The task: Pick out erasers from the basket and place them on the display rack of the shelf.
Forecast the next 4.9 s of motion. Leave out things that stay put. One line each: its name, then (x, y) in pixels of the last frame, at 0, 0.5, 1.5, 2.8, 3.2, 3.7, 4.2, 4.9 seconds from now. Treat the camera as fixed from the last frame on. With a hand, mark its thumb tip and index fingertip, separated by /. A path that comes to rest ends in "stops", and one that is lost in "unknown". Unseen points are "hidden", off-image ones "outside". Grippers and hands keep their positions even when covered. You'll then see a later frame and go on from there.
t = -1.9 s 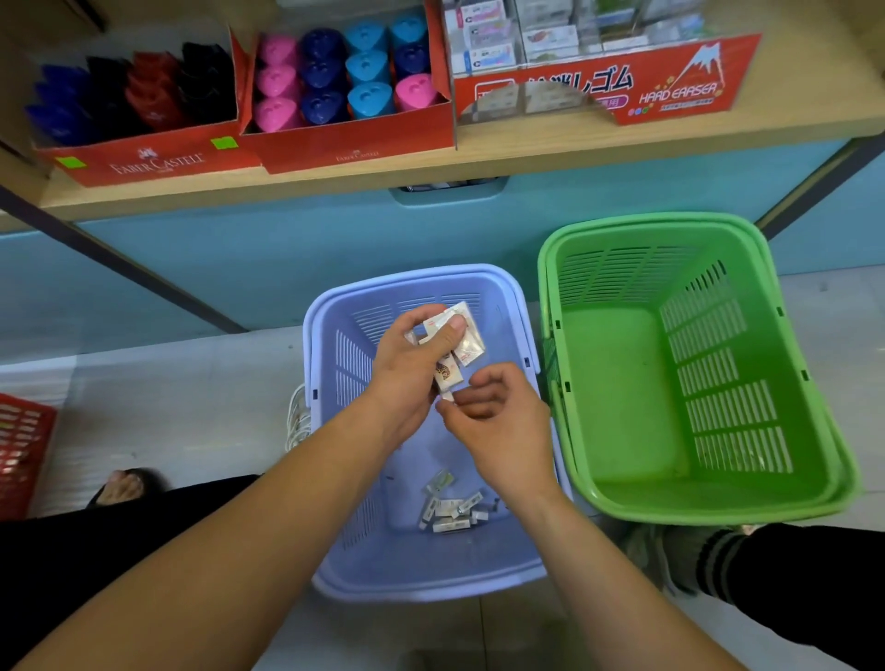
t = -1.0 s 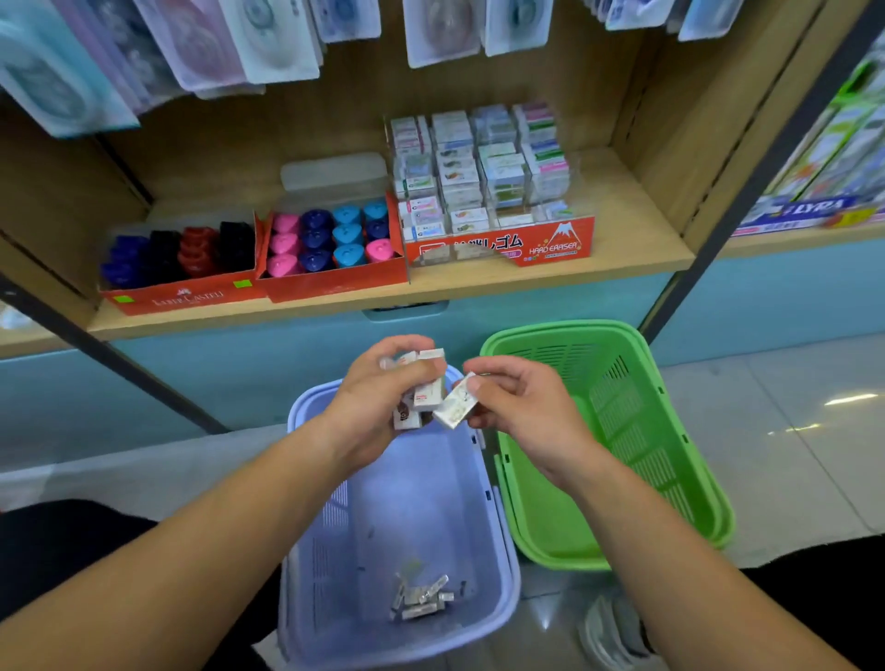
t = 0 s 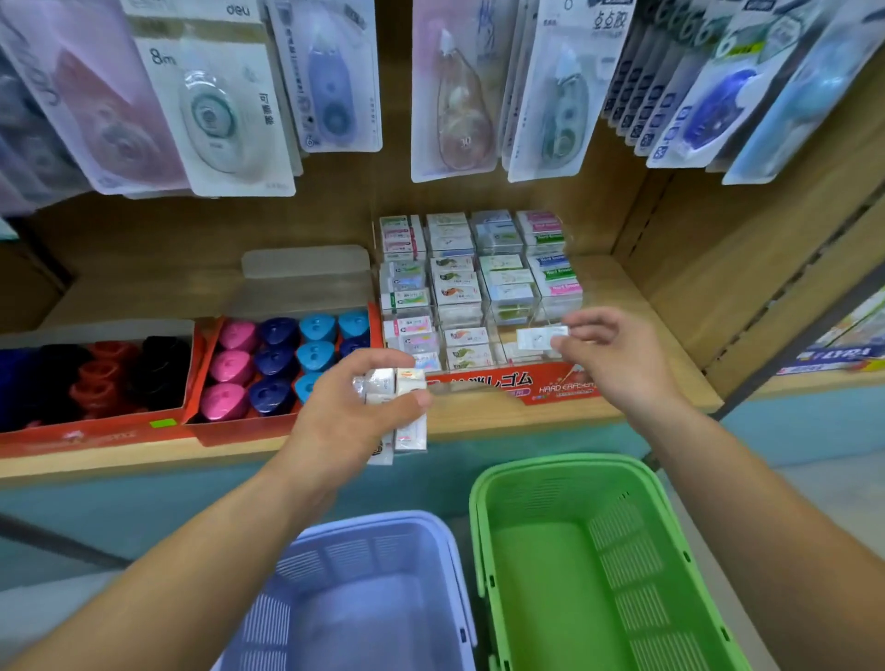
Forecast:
white eraser with pale label: (541, 338) (511, 325) (509, 343) stops
white fruit-print eraser: (411, 411) (410, 412) (412, 406) (466, 349) stops
white eraser with orange print: hidden hidden (373, 387) (388, 389) (403, 395) (464, 377) (459, 332) (458, 335)
white eraser with brown print: (380, 443) (380, 441) (370, 446) (352, 443) (358, 450) (354, 452) (359, 435) (377, 428)
white eraser with green fruit print: hidden hidden hidden (353, 377) (362, 383) (355, 387) (346, 378) (332, 384)
left hand: (436, 391)/(414, 360) (430, 393)/(408, 363) (403, 400)/(398, 370) (396, 389)/(385, 355) (403, 399)/(395, 362) (394, 390)/(379, 360) (380, 367)/(371, 359) (369, 371)/(359, 366)
right hand: (555, 339)/(562, 323) (514, 314)/(521, 306) (422, 433)/(421, 404) (483, 330)/(479, 317) (407, 371)/(397, 360) (484, 372)/(481, 360) (474, 315)/(481, 316) (391, 432)/(380, 393)

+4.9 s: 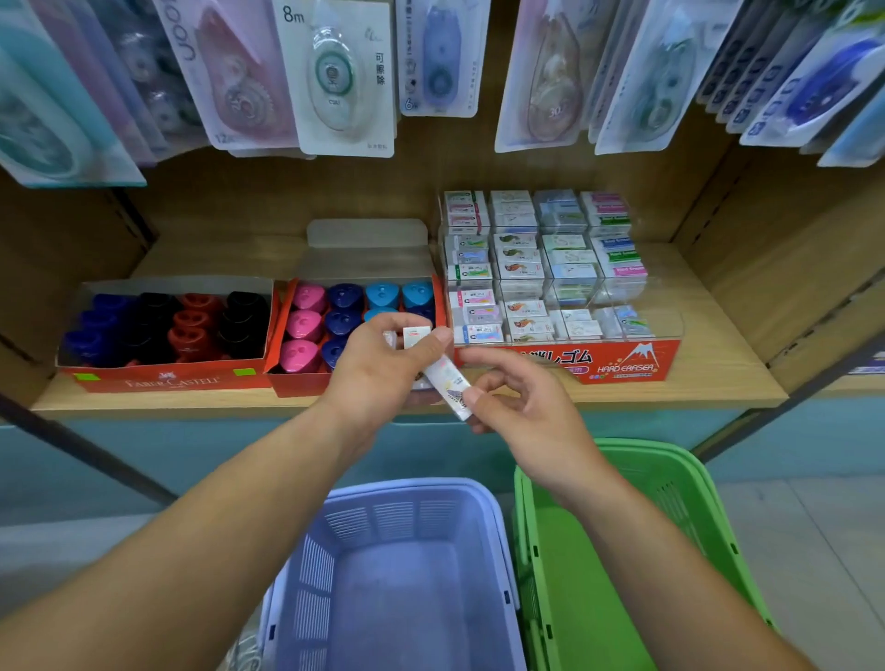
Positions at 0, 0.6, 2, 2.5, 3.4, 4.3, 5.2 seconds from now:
white eraser with brown print: (451, 387) (550, 336) hidden hidden hidden hidden hidden
white eraser with green fruit print: (416, 340) (444, 364) (513, 352) (528, 311) stops
clear-wrapped pink eraser: hidden (425, 347) (435, 355) (442, 352) (490, 357) (630, 298) (643, 319)
left hand: (447, 332)/(434, 329) (470, 356)/(459, 337) (469, 374)/(469, 348) (458, 380)/(466, 341) (488, 367)/(483, 327) (507, 354)/(500, 317) (479, 404)/(483, 373)
right hand: (464, 392)/(457, 354) (548, 347)/(550, 314) (529, 345)/(531, 331) (541, 303)/(540, 294) (490, 376)/(489, 327) (634, 286)/(642, 281) (629, 333)/(638, 322)

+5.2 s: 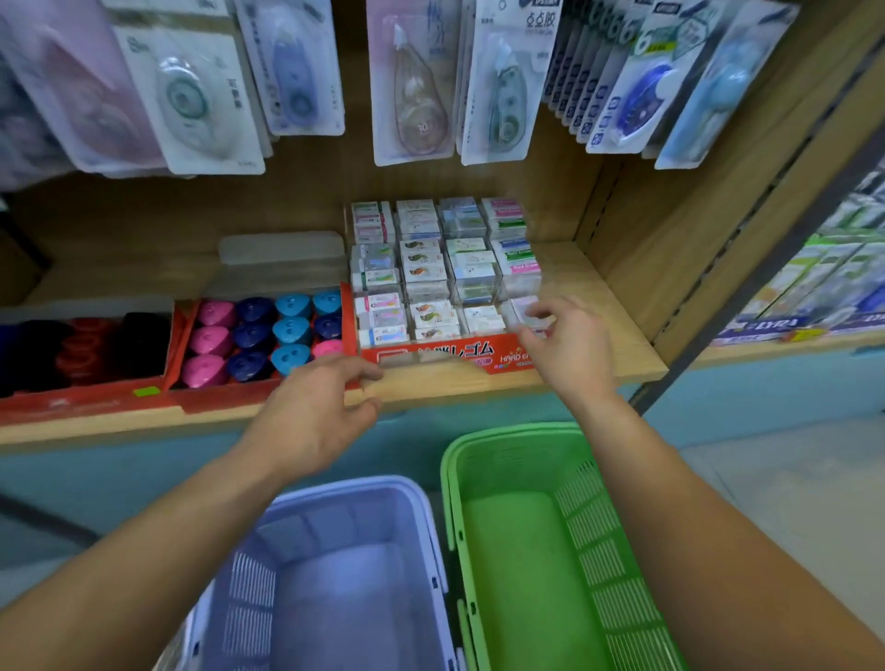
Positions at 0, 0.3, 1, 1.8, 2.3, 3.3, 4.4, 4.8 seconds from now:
lavender plastic basket: (329, 588) (329, 588) (389, 611) (404, 596) (402, 599) (397, 606) (383, 609) (375, 614)
left hand: (377, 401)/(382, 372) (277, 595)/(273, 539) outside/(213, 598) (223, 664)/(206, 594) stops
right hand: (518, 324)/(526, 314) (413, 520)/(418, 502) outside outside outside outside outside outside

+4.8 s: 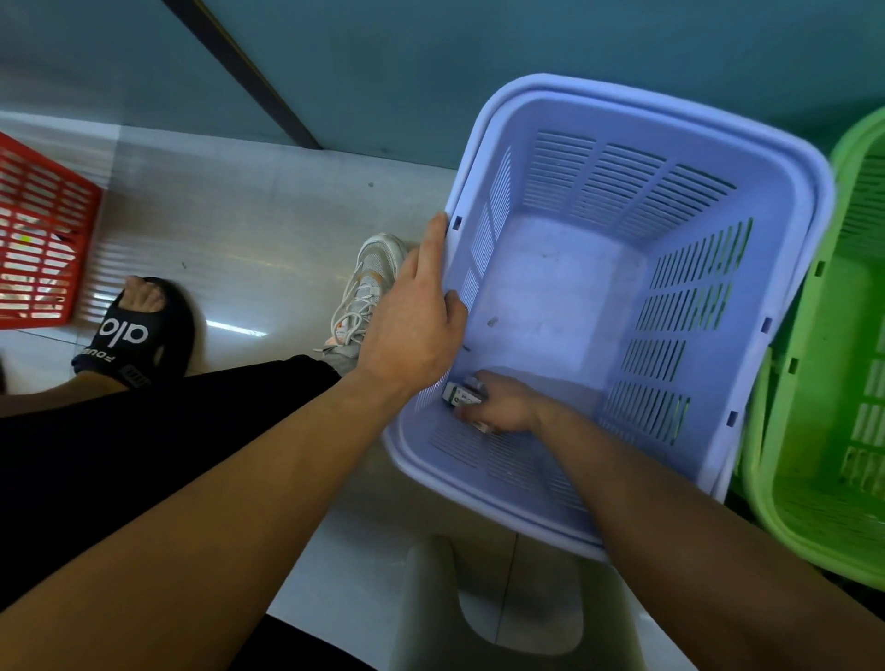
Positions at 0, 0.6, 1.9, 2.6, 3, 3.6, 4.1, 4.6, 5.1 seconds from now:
lavender plastic basket: (597, 313) (548, 303) (507, 288) stops
clear-wrapped green eraser: hidden hidden outside (787, 380) (720, 340) (785, 318) (808, 322) outside hidden
white fruit-print eraser: hidden hidden hidden hidden (669, 400) (712, 353) (720, 346) outside hidden
white eraser with green stripe: hidden (555, 326) (857, 340) (669, 309) (636, 285) (663, 298) (683, 282) outside hidden
white eraser with green stripe: hidden hidden hidden hidden hidden (624, 310) (649, 303) outside hidden
left hand: (449, 289)/(435, 207) (453, 285)/(450, 230) (712, 342)/(745, 319) (734, 350)/(695, 312) (700, 320)/(652, 289) (690, 341)/(672, 290) (729, 331)/(695, 280) outside unknown
right hand: (454, 412)/(459, 390) (542, 350)/(559, 315) (814, 371)/(850, 323) (685, 405)/(707, 351) (661, 380)/(673, 321) (707, 346)/(726, 316) (738, 347)/(736, 316) outside unknown

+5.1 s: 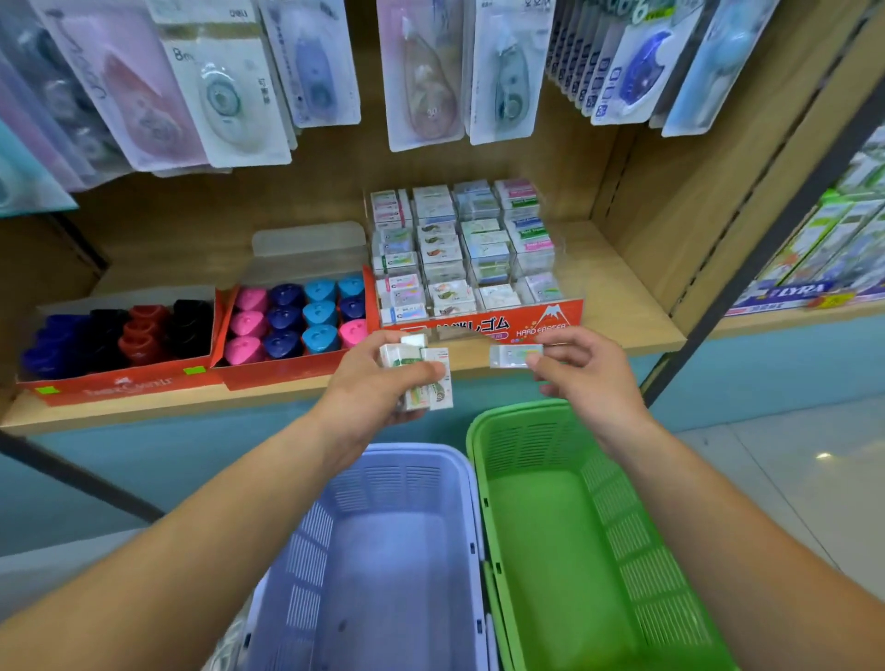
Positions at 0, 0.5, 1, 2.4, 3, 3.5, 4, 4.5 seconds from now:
clear-wrapped green eraser: (514, 357) (545, 281) (539, 284) (539, 284) (539, 284) (539, 284) (539, 284) hidden
white fruit-print eraser: (437, 378) (445, 345) (445, 341) (443, 277) stops
white eraser with green stripe: (413, 343) (420, 302) (418, 298) (388, 306) (403, 312) (418, 317) (451, 327) (553, 268)
white eraser with green stripe: (402, 360) (412, 319) (409, 318) (374, 320) (382, 328) (384, 329) (403, 331) (429, 329)
left hand: (444, 368)/(420, 341) (447, 336)/(428, 314) (446, 331)/(426, 306) (416, 336)/(398, 305) (419, 340)/(399, 309) (418, 341)/(403, 318) (440, 337)/(420, 319) (450, 354)/(436, 327)
right hand: (530, 359)/(537, 342) (557, 269)/(555, 262) (561, 297)/(561, 275) (451, 266)/(458, 266) (411, 317)/(404, 307) (428, 306)/(427, 302) (460, 341)/(445, 305) (573, 274)/(571, 262)

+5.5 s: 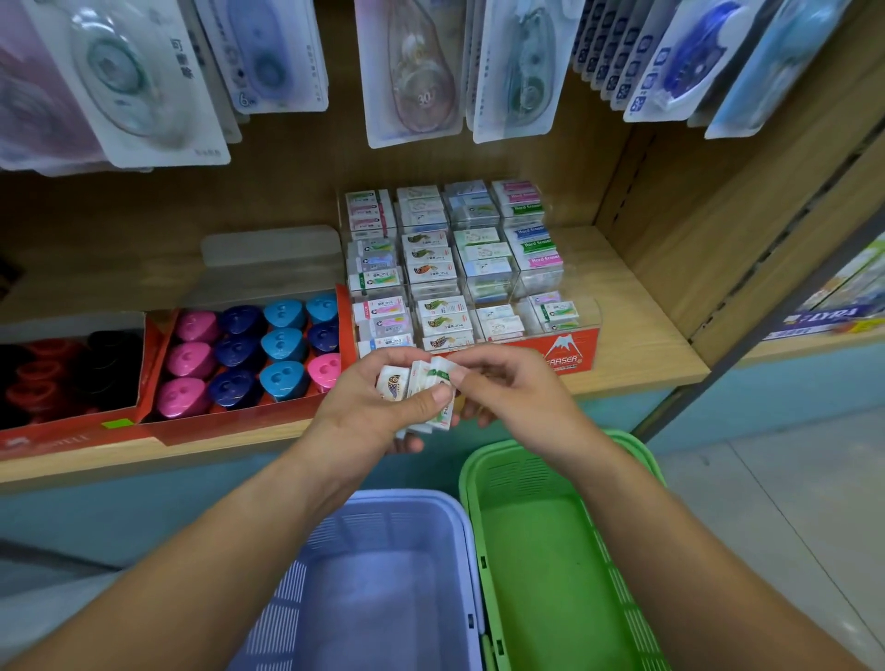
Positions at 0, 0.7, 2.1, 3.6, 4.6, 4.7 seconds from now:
white eraser with green stripe: (436, 379) (569, 312) (547, 293) stops
small white eraser: (419, 383) (415, 389) (442, 381) hidden hidden hidden
white eraser with dark fruit print: (393, 386) (386, 388) (391, 386) (409, 383) (443, 308) (434, 315)
white eraser with colorful print: hidden hidden hidden (382, 377) (371, 359) (371, 352)
left hand: (452, 397)/(435, 361) (440, 395)/(426, 368) (430, 393)/(420, 360) (416, 397)/(404, 361) (378, 372)/(374, 345) (374, 366)/(367, 343)
right hand: (451, 376)/(441, 368) (575, 326)/(576, 307) (453, 371)/(447, 370) (419, 373)/(410, 357) (447, 301)/(444, 296) (441, 308)/(436, 305)

